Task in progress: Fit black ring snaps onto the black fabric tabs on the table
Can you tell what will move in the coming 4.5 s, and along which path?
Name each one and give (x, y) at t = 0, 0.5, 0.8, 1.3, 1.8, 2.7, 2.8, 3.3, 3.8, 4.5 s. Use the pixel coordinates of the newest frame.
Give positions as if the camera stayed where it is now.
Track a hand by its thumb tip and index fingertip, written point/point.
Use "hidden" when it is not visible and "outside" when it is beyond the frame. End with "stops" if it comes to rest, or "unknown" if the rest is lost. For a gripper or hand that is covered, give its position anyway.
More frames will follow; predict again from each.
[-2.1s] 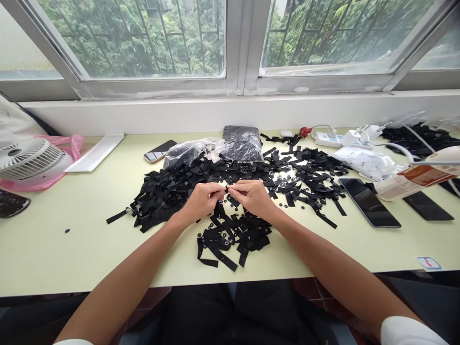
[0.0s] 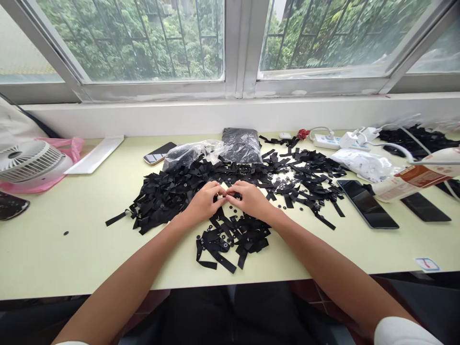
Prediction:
black fabric tab: (225, 195) (227, 182) (224, 176) (224, 176) (219, 177) stops
left hand: (227, 197)/(226, 198) (229, 186)/(229, 180) (225, 177)/(223, 177) (227, 174)/(225, 182) (225, 173)/(226, 180) (227, 177)/(221, 189) (228, 177)/(220, 190) (228, 175)/(220, 189) (227, 176)/(222, 190) (226, 174)/(224, 188)
right hand: (229, 197)/(226, 196) (230, 184)/(227, 184) (229, 174)/(227, 176) (229, 173)/(227, 175) (233, 171)/(233, 171) (230, 175)/(230, 184) stops

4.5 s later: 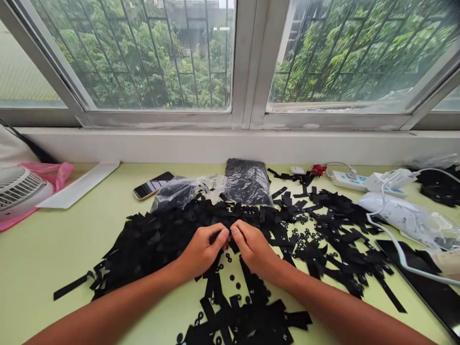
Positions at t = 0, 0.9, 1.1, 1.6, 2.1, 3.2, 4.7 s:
black fabric tab: hidden hidden hidden (229, 227) (231, 226) (230, 237) hidden
left hand: (229, 232)/(226, 248) (208, 236)/(222, 212) (221, 230)/(225, 211) (229, 229)/(229, 231) (231, 230)/(232, 230) (231, 238)/(229, 253) (217, 226)/(219, 225)
right hand: (233, 229)/(233, 242) (237, 229)/(234, 223) (237, 227)/(234, 224) (237, 226)/(230, 225) (237, 224)/(231, 224) (233, 233)/(235, 244) (242, 231)/(234, 232)

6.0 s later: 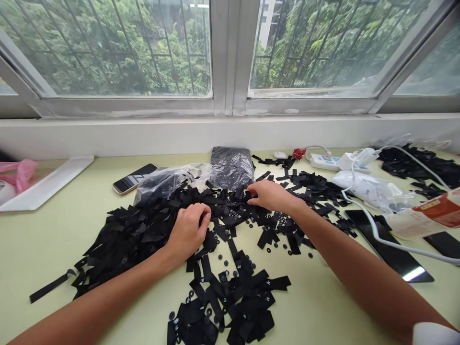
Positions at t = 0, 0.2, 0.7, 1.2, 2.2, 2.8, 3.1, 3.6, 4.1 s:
black fabric tab: (249, 196) (247, 188) (216, 208) (211, 220) (210, 215) hidden hidden hidden hidden
black fabric tab: hidden hidden hidden hidden hidden hidden (193, 207) (213, 214) (213, 213)
left hand: (209, 214)/(209, 219) (209, 215)/(210, 219) (217, 215)/(217, 204) (219, 221)/(220, 227) (210, 215)/(210, 225) (193, 209)/(198, 203) (206, 208)/(204, 199) (218, 218)/(214, 219) (214, 214)/(209, 223)
right hand: (249, 202)/(253, 200) (245, 193)/(251, 197) (219, 213)/(216, 212) (216, 215)/(222, 226) (217, 217)/(212, 217) (226, 213)/(223, 208) (219, 212)/(218, 207) (221, 209)/(220, 215) (223, 209)/(225, 204)

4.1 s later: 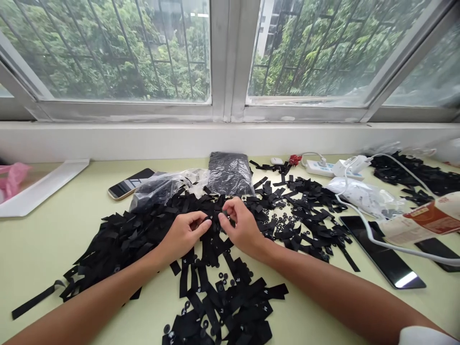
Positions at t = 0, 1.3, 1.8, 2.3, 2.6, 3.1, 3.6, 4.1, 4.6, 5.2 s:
black fabric tab: (210, 219) (209, 229) (210, 221) (207, 225) (206, 222) (207, 227) (211, 234) (210, 220) (207, 224) hidden
left hand: (212, 221)/(206, 229) (214, 231)/(207, 240) (212, 224)/(210, 229) (215, 229)/(214, 230) (212, 221)/(212, 224) (214, 230)/(217, 230) (214, 237)/(211, 245) (213, 226)/(214, 225) (209, 223)/(211, 222) (198, 219)/(203, 212)
right hand: (221, 215)/(222, 210) (214, 223)/(215, 228) (217, 218)/(214, 215) (213, 221)/(214, 221) (221, 215)/(218, 213) (213, 225)/(219, 230) (213, 233)/(219, 238) (217, 219)/(213, 212) (214, 228)/(219, 229) (226, 207)/(227, 204)

